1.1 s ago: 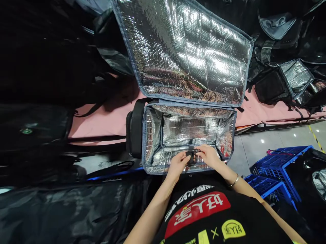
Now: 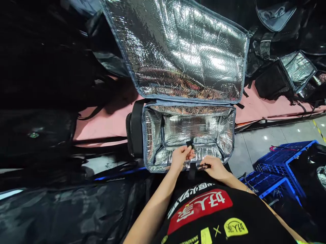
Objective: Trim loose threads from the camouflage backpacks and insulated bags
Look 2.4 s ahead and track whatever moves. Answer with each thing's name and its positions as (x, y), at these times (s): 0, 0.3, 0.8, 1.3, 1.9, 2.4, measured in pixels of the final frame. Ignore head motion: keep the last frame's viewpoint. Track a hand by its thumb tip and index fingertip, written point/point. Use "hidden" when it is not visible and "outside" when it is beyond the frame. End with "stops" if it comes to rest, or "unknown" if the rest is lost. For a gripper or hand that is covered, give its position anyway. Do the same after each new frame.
red-handled thread snips: (204, 167) (203, 146) (197, 143) stops
right hand: (205, 166)/(200, 167) (205, 148)/(202, 144) (199, 145)/(197, 142) stops

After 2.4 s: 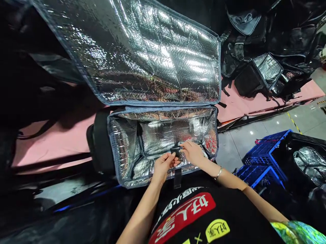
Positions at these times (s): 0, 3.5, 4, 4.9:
camouflage insulated bag with silver lining: (163, 130) (165, 129) (167, 137) (165, 137)
red-handled thread snips: (179, 148) hidden (201, 132) (204, 135)
left hand: (177, 154)/(173, 159) (178, 114)/(179, 116) (181, 119)/(182, 124) (181, 129)/(182, 134)

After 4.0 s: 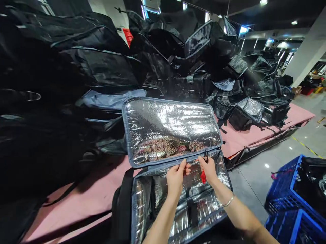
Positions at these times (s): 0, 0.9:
left hand: (187, 160)/(188, 165) (187, 170)/(188, 175)
right hand: (199, 157)/(198, 163) (203, 173)/(205, 169)

